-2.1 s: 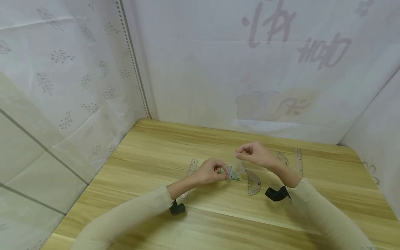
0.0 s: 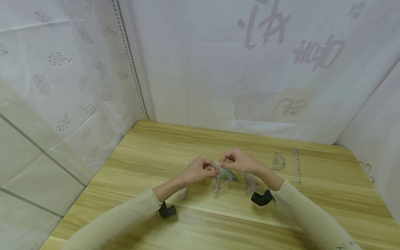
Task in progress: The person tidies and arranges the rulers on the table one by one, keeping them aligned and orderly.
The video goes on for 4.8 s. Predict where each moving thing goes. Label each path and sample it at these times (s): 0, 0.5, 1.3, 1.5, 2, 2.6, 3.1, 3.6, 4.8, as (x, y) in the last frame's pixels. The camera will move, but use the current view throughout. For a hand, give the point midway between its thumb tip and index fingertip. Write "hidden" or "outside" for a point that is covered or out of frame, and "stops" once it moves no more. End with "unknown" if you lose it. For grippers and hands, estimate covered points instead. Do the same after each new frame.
clear triangular set square: (222, 179) (219, 172) (221, 170) (220, 171) (223, 175) (225, 186) (223, 187) (222, 189) (219, 189)
left hand: (215, 174) (213, 167) (212, 164) (210, 167) (207, 179) (208, 186) (205, 191) (203, 194) (202, 193)
right hand: (216, 168) (221, 169) (215, 182) (217, 184) (225, 188) (230, 196) (228, 196) (226, 197) (225, 198)

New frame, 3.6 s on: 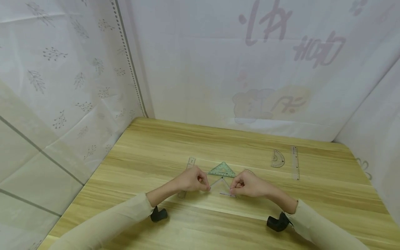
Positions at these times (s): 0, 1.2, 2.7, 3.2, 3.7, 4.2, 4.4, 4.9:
left hand: (203, 192) (202, 192) (206, 184) (209, 183) (212, 180) (220, 173) (224, 170) (228, 166)
right hand: (226, 195) (225, 196) (226, 189) (230, 186) (240, 185) (248, 180) (252, 176) (258, 171)

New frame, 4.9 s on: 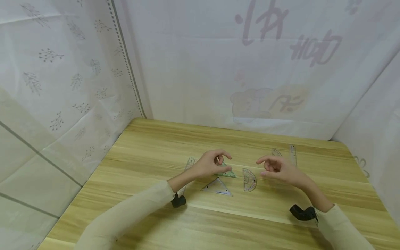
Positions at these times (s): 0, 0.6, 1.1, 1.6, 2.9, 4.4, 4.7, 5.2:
left hand: (227, 165) (233, 163) (235, 161) (240, 159) (259, 158) (271, 161) stops
right hand: (256, 170) (262, 166) (269, 161) (273, 159) (278, 153) (276, 151) stops

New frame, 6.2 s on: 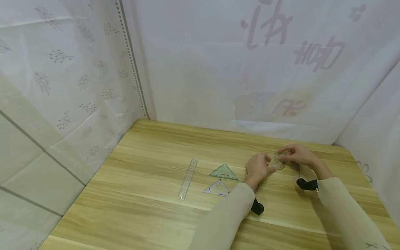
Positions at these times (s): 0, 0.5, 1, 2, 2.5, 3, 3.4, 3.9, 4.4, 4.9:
right hand: (275, 156) (274, 156) (273, 157) (270, 154) (270, 153) (272, 151) (272, 149) (275, 148) (275, 146) (274, 145)

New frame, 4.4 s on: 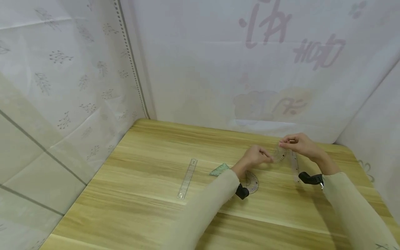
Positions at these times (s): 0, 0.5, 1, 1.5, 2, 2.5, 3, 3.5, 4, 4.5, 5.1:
clear semicircular protractor: (279, 153) (276, 154) (272, 157) (268, 164) (264, 168) (260, 171) (259, 172) (260, 174) (259, 179) (259, 187) (257, 196)
left hand: (269, 162) (267, 161) (262, 166) (258, 174) (254, 179) (251, 184) (250, 185) (249, 187) (249, 193) (248, 201) (247, 210)
right hand: (276, 145) (274, 144) (268, 148) (264, 155) (259, 160) (257, 163) (259, 165) (259, 166) (258, 171) (257, 178) (256, 187)

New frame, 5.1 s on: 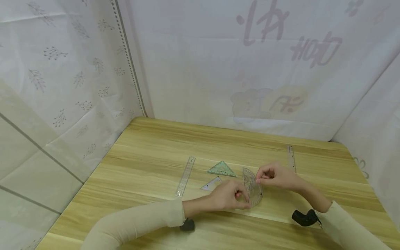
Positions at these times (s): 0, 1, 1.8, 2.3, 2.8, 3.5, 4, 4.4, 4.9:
clear semicircular protractor: (255, 193) (253, 201) (251, 204) (250, 205) (249, 205) stops
left hand: (244, 207) (241, 216) (241, 219) (238, 217) stops
right hand: (254, 184) (248, 192) (248, 195) (247, 195) (247, 196) stops

